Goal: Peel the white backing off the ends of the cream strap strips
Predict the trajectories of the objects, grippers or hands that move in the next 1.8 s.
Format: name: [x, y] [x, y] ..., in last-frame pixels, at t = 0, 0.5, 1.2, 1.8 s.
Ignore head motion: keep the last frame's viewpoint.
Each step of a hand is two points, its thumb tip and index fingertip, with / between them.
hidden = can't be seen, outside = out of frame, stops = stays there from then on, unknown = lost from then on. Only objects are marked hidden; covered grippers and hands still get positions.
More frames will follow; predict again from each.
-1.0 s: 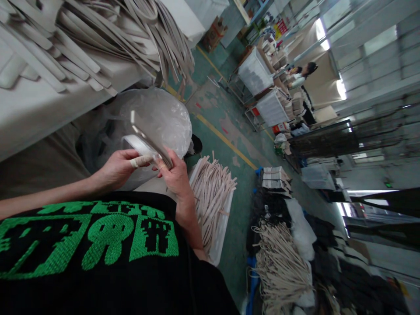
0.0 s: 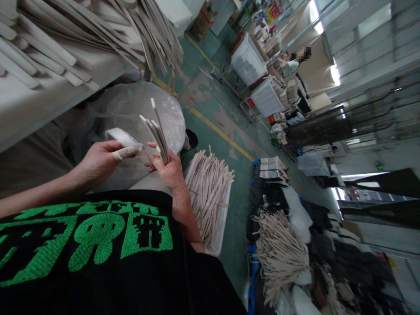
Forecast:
bundle of cream strap strips: [159, 140] [168, 146] [221, 160] [168, 136]
cream strap strip: [135, 147] [137, 154] [163, 176] [146, 166]
translucent white film strip: [118, 136] [127, 143] [129, 153] [137, 147]
left hand: [141, 151]/[138, 150] [143, 162]/[142, 161] [125, 137]/[126, 145] [144, 147]/[147, 142]
right hand: [146, 155]/[146, 144] [150, 153]/[144, 147] [193, 176]/[189, 179] [146, 149]/[151, 152]

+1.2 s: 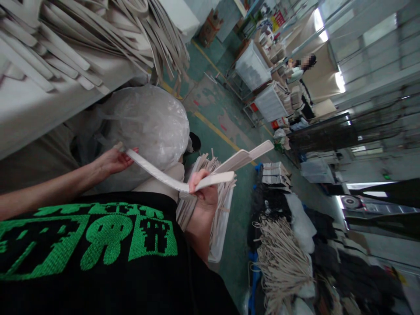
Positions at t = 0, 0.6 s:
bundle of cream strap strips: [226, 166] [173, 140]
cream strap strip: [167, 180] [150, 169]
translucent white film strip: [135, 156] [143, 151]
left hand: [131, 140]/[132, 148] [150, 151]/[152, 146]
right hand: [198, 182]/[193, 184] [152, 152]/[156, 155]

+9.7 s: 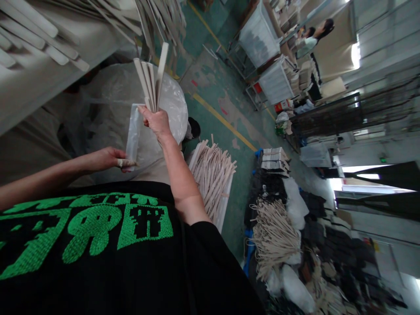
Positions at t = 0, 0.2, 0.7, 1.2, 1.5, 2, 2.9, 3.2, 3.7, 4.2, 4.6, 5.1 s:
bundle of cream strap strips: [152, 89] [151, 93] [138, 136] [137, 138] [143, 140] [161, 154] [147, 154] [159, 143] [169, 141] [148, 140] [133, 130] [158, 144]
cream strap strip: hidden hidden hidden hidden [128, 145] [137, 157] [134, 157] [138, 152] [142, 147] [129, 136] [140, 148] [143, 144]
translucent white film strip: [133, 136] [129, 133] [111, 133] [121, 142] [117, 137] [110, 134] [112, 137] [115, 132] [112, 128] [119, 125] [123, 135] [120, 123]
left hand: [134, 166]/[133, 166] [132, 161]/[131, 160] [114, 136]/[117, 134] [133, 154]/[129, 148] [127, 144]/[126, 142] [110, 131]/[114, 131] [123, 143]/[125, 141] [132, 143]/[133, 144] [136, 139]/[141, 141] [136, 140]/[144, 145] [138, 141]/[144, 143] [138, 129]/[142, 136]
right hand: [138, 106]/[139, 110] [134, 109]/[137, 114] [118, 150]/[129, 155] [116, 162]/[123, 158] [126, 158]/[132, 162] [147, 170]/[148, 175] [139, 167]/[143, 173] [144, 156]/[143, 149] [149, 153]/[147, 142] [152, 154]/[150, 139] [150, 152]/[148, 134] [149, 153]/[148, 135]

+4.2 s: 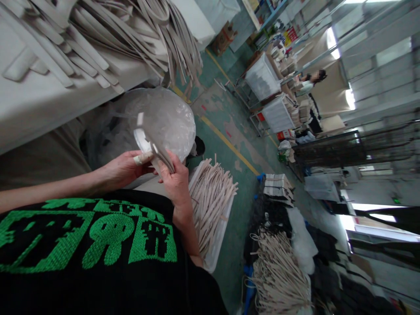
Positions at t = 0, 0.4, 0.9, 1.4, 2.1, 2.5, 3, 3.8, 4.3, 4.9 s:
bundle of cream strap strips: [159, 152] [149, 143] [167, 157] [169, 155] [159, 160] [156, 158] [157, 157] [174, 152] [157, 174] [236, 179]
cream strap strip: [144, 147] [151, 159] [155, 155] [156, 159] [158, 169] [158, 170] [160, 173] [151, 156] [145, 153] [156, 184]
translucent white film strip: [139, 137] [141, 145] [140, 136] [141, 141] [144, 158] [145, 160] [143, 155] [139, 146] [138, 147] [130, 147]
left hand: [150, 151]/[155, 157] [152, 153]/[156, 155] [153, 142]/[155, 148] [153, 144]/[156, 150] [144, 146]/[150, 147] [149, 150]/[146, 149] unknown
right hand: [160, 166]/[161, 151] [159, 163]/[160, 147] [159, 164]/[160, 148] [163, 166]/[164, 153] [170, 176]/[167, 162] [168, 174]/[166, 158] [165, 171]/[165, 157] [165, 162]/[162, 153] [159, 169]/[154, 165] [208, 178]/[203, 179]

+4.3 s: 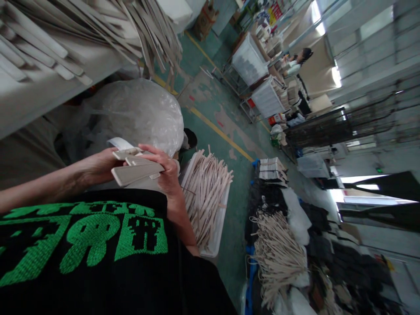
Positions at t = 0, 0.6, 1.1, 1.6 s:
bundle of cream strap strips: [141, 168] [224, 164] [188, 130] [176, 129]
cream strap strip: [125, 147] [144, 179] [151, 178] [151, 168]
translucent white film strip: [117, 142] [112, 144] [149, 137] [147, 144]
left hand: [137, 158]/[132, 156] [98, 125]/[106, 120] [144, 157]/[147, 160] [157, 158]/[154, 153]
right hand: [142, 162]/[137, 159] [196, 166]/[191, 168] [167, 131]/[164, 136] [157, 131]/[155, 132]

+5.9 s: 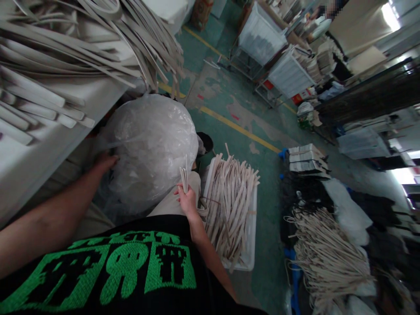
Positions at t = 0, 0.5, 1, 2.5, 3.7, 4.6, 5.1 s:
bundle of cream strap strips: [185, 179] [184, 177] [151, 162] [152, 171] [149, 183] [173, 180] [177, 191]
cream strap strip: hidden hidden hidden hidden [137, 186] [146, 188] [148, 193]
translucent white film strip: hidden [132, 153] [142, 185] hidden [115, 167] [108, 164] [112, 171]
right hand: [178, 186]/[177, 185] [177, 183]/[175, 183] [140, 178]/[144, 176] [148, 181]/[143, 192] [141, 200]/[143, 207] [155, 193]/[153, 184] [160, 204]/[156, 185]

